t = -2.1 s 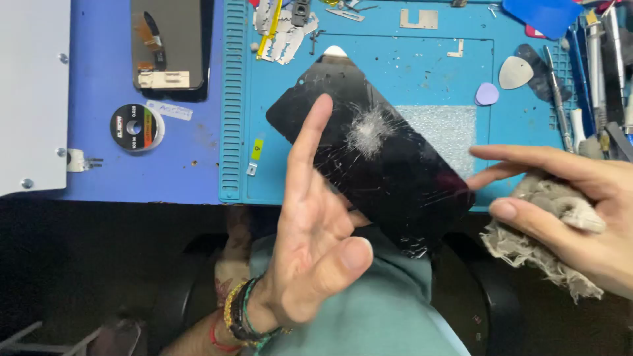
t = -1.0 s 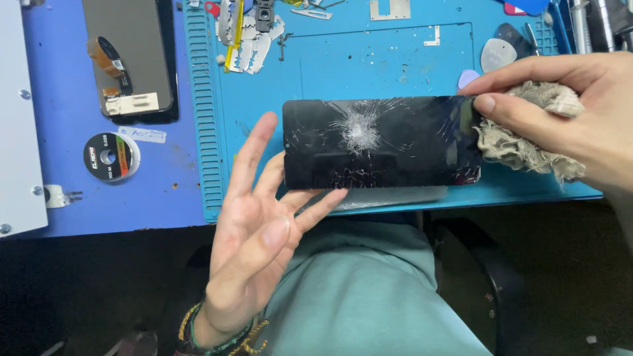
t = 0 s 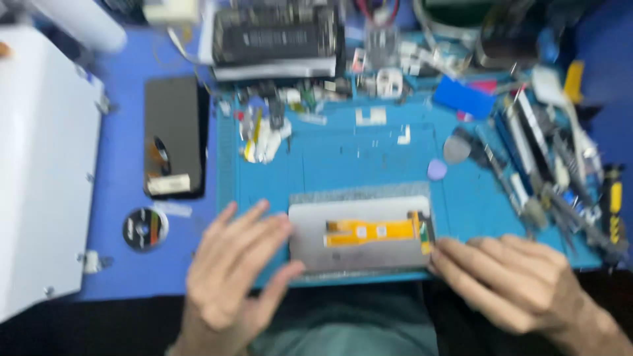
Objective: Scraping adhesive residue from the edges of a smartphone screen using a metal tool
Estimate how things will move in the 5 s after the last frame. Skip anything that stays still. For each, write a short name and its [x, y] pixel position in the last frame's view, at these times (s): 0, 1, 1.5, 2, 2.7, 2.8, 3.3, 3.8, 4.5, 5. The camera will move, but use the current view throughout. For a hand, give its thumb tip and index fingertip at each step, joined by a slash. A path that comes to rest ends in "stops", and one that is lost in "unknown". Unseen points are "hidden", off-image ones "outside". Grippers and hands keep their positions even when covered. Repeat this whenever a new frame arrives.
gray cloth rag: [543, 228] [586, 139] [590, 149] [590, 149] [590, 149] [590, 149] [590, 149] [590, 149] [590, 149] hidden
thin silver metal scraper tool: [500, 183] [500, 183] [500, 183] [500, 183] [500, 183] [500, 183] [500, 183] [500, 183] [510, 183] [508, 198]
dark metal tweezers: hidden hidden hidden hidden [560, 149] [563, 147] [577, 139] hidden hidden hidden
left hand: [300, 265]/[288, 229] [364, 247]/[355, 210] [364, 280]/[362, 232] [368, 268]/[369, 220] [369, 270]/[370, 207] [369, 271]/[371, 201] [372, 267]/[377, 216] [374, 270]/[377, 220] [381, 267]/[364, 205] [411, 261]/[382, 203]
right hand: [443, 269]/[437, 255] [576, 125]/[585, 111] outside [540, 279]/[548, 300] [570, 163]/[577, 146] [579, 158]/[581, 143] [589, 123]/[610, 95] [585, 166]/[624, 109] [520, 196]/[530, 186] unknown

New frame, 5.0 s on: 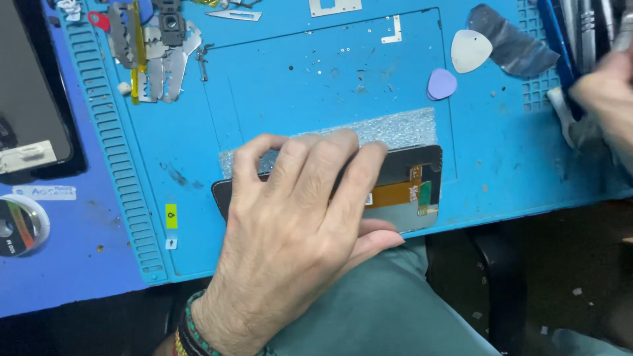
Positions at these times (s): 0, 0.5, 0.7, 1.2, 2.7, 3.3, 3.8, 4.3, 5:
cracked smartphone screen with orange flex cable: [328, 196] [335, 202] [332, 206] [335, 211] [335, 205] [328, 202] [324, 205] [322, 203] [316, 205]
thin silver metal scraper tool: [553, 113] [553, 142] [555, 147] [511, 157] [525, 144] [481, 146] [471, 139] [480, 147] [420, 155]
left hand: [420, 234]/[373, 146] [401, 234]/[377, 149] [408, 237]/[380, 155] [431, 220]/[421, 184] [412, 197]/[402, 179] [386, 201]/[387, 174] [367, 213]/[369, 180] [360, 207]/[374, 173] [345, 221]/[365, 182]

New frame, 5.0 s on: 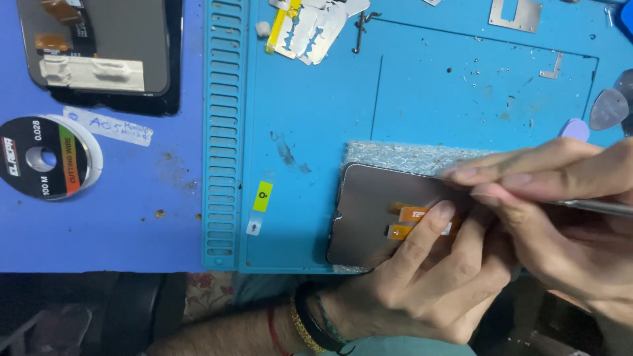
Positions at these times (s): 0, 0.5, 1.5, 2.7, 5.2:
cracked smartphone screen with orange flex cable: [425, 223] [429, 225] [424, 222] [421, 224] [448, 232]
thin silver metal scraper tool: [566, 203] [571, 198] [523, 179] [513, 175] [613, 168]
left hand: [500, 259]/[507, 217] [492, 273]/[503, 223] [495, 273]/[501, 226] [489, 279]/[498, 233] [527, 240]/[537, 208]
right hand: [488, 178]/[472, 182] [495, 172]/[479, 186] [447, 178]/[474, 164] [429, 163]/[429, 177] [630, 167]/[587, 156]

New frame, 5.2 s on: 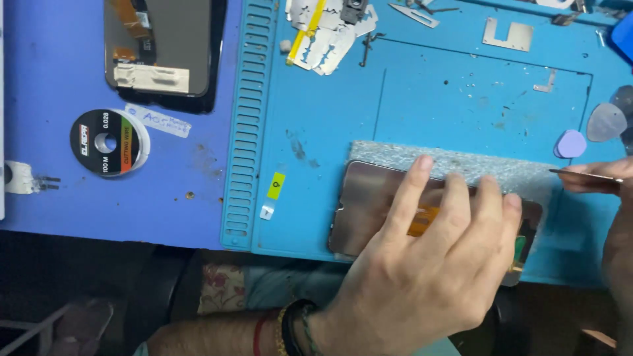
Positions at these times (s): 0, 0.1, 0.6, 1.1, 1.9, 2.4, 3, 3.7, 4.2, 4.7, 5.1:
cracked smartphone screen with orange flex cable: [435, 222] [439, 225] [502, 277] [504, 270] [477, 261] stops
thin silver metal scraper tool: [611, 180] [605, 182] outside [586, 273] [568, 273] [547, 261] [553, 254] [556, 262] [552, 260] [556, 245] [558, 247]
left hand: [505, 229]/[514, 201] [533, 226]/[530, 217] [579, 315]/[588, 305] [507, 290]/[517, 257] [480, 274]/[498, 247] [473, 270]/[492, 248] [478, 273]/[500, 247] [478, 273]/[499, 246] [475, 273]/[495, 251] [465, 278]/[484, 249] [470, 276]/[488, 245]
right hand: [626, 178]/[587, 169] [624, 179]/[596, 169] [589, 183]/[575, 204] [528, 231]/[519, 238] [519, 231]/[516, 244] [508, 220]/[506, 235] [522, 222]/[517, 233] [511, 219]/[513, 244] [508, 220]/[503, 233] [509, 217]/[507, 220] [515, 215]/[509, 227]

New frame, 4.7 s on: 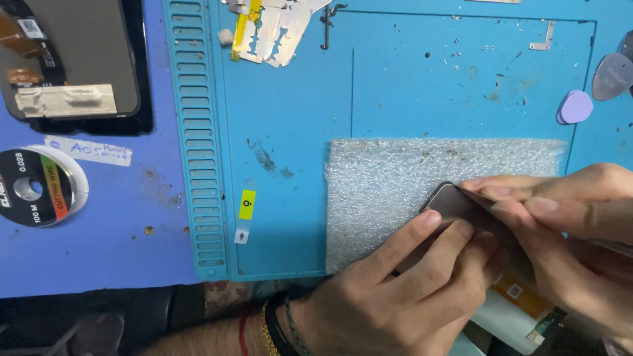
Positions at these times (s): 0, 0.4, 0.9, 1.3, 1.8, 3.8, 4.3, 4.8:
cracked smartphone screen with orange flex cable: [479, 266] [477, 267] [480, 271] [478, 272] [488, 275] [493, 273] [494, 271] [498, 319]
thin silver metal scraper tool: [569, 232] [570, 233] [575, 246] [571, 243] [588, 220] [628, 144] outside outside
left hand: [470, 291]/[488, 249] [475, 289]/[492, 244] [482, 296]/[504, 249] [475, 295]/[488, 254] [512, 273]/[501, 252] [516, 272]/[498, 254] [528, 282]/[540, 261] outside/[542, 335]
right hand: [512, 204]/[510, 208] [518, 200]/[512, 214] [524, 214]/[522, 219] [512, 209]/[500, 217] [597, 292]/[580, 217] [587, 166]/[578, 168] unknown

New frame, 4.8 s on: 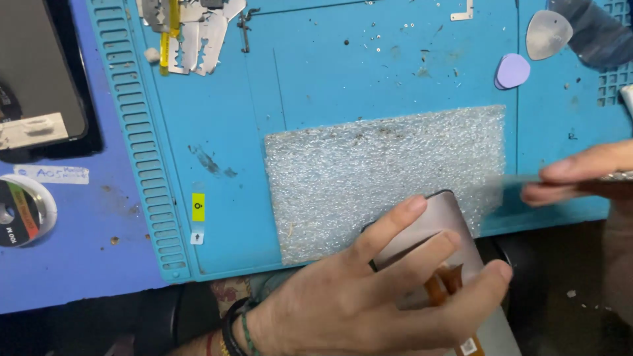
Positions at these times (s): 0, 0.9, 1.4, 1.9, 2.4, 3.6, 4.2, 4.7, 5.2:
cracked smartphone screen with orange flex cable: [447, 292] [432, 283] stops
thin silver metal scraper tool: [598, 178] [539, 262] [541, 254] [507, 262] [543, 253] [539, 244] [547, 243] [544, 250] [528, 251]
left hand: [478, 331]/[493, 304] [461, 294]/[480, 264] [453, 271]/[478, 260] [450, 286]/[476, 257] [460, 281]/[478, 266] [453, 280]/[479, 263] [459, 280]/[480, 270] [451, 280]/[479, 261] [454, 276]/[484, 261]
right hand: [630, 201]/[555, 167] [506, 233]/[487, 226] [516, 229]/[528, 236] [508, 259]/[473, 202] [531, 247]/[493, 220] [534, 265]/[524, 215] [542, 238]/[505, 212] [547, 248]/[499, 218] [532, 260]/[492, 219]

